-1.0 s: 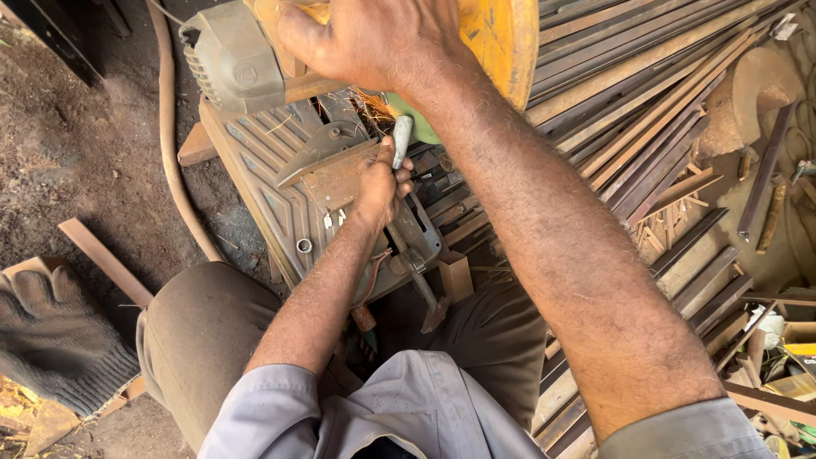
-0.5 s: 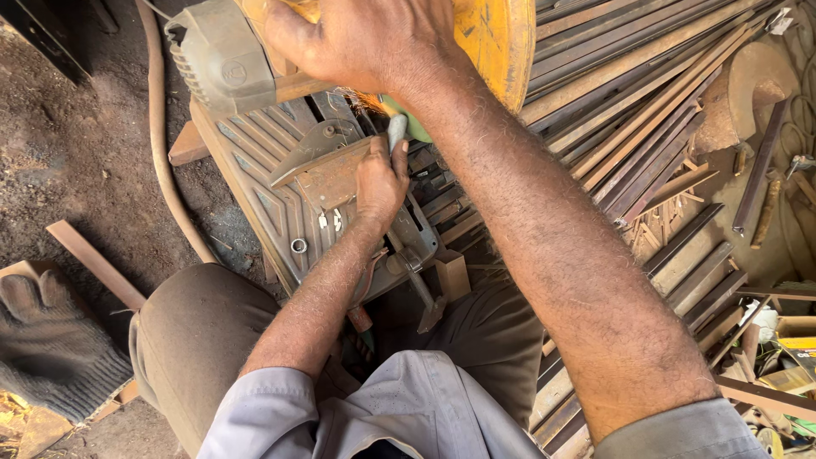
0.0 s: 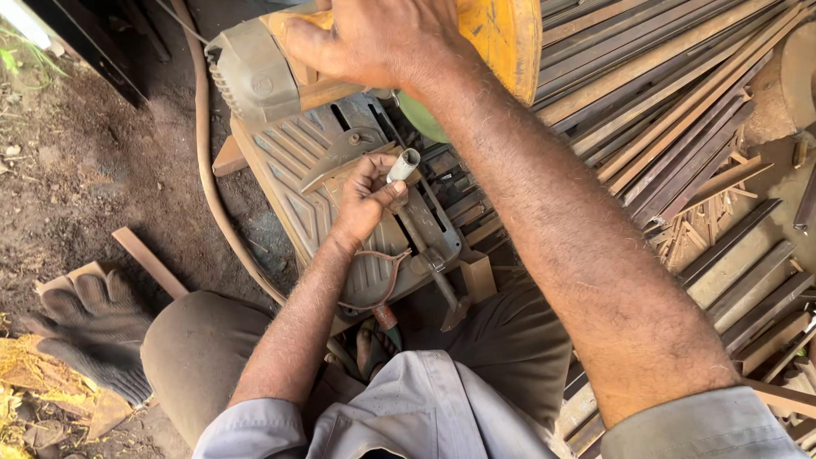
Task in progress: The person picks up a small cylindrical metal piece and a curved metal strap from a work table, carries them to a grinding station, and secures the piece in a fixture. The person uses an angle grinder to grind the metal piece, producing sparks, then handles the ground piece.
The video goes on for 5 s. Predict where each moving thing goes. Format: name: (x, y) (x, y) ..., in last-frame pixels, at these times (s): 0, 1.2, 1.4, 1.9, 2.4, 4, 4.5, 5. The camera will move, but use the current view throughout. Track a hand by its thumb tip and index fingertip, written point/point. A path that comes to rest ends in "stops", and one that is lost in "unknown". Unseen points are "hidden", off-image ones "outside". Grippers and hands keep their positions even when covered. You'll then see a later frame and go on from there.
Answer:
small silver metal tube: (403, 166) (406, 126) (404, 122) (410, 134) (407, 138) (414, 134) (401, 144) (411, 142)
left hand: (402, 185)/(397, 164) (403, 126)/(400, 116) (402, 124)/(400, 112) (411, 143)/(408, 129) (411, 150)/(406, 136) (411, 146)/(415, 141) (395, 146)/(401, 147) (399, 148)/(416, 151)

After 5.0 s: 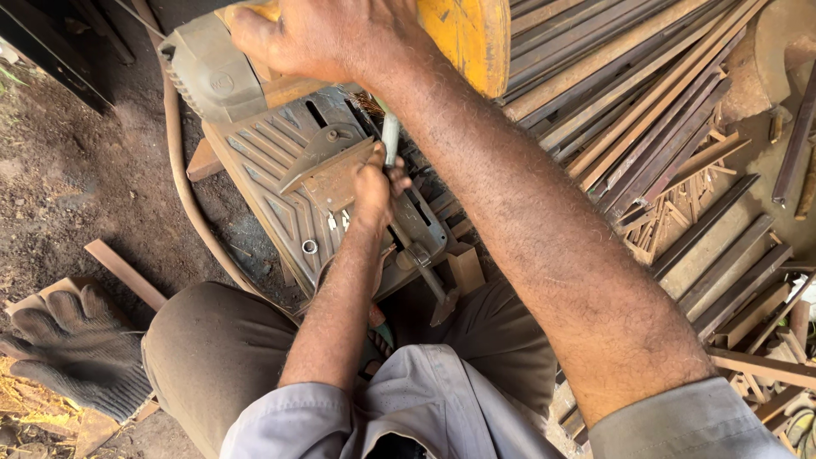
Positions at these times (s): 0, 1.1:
small silver metal tube: (390, 136) (371, 163)
left hand: (378, 143)/(396, 145) (354, 173)/(362, 152)

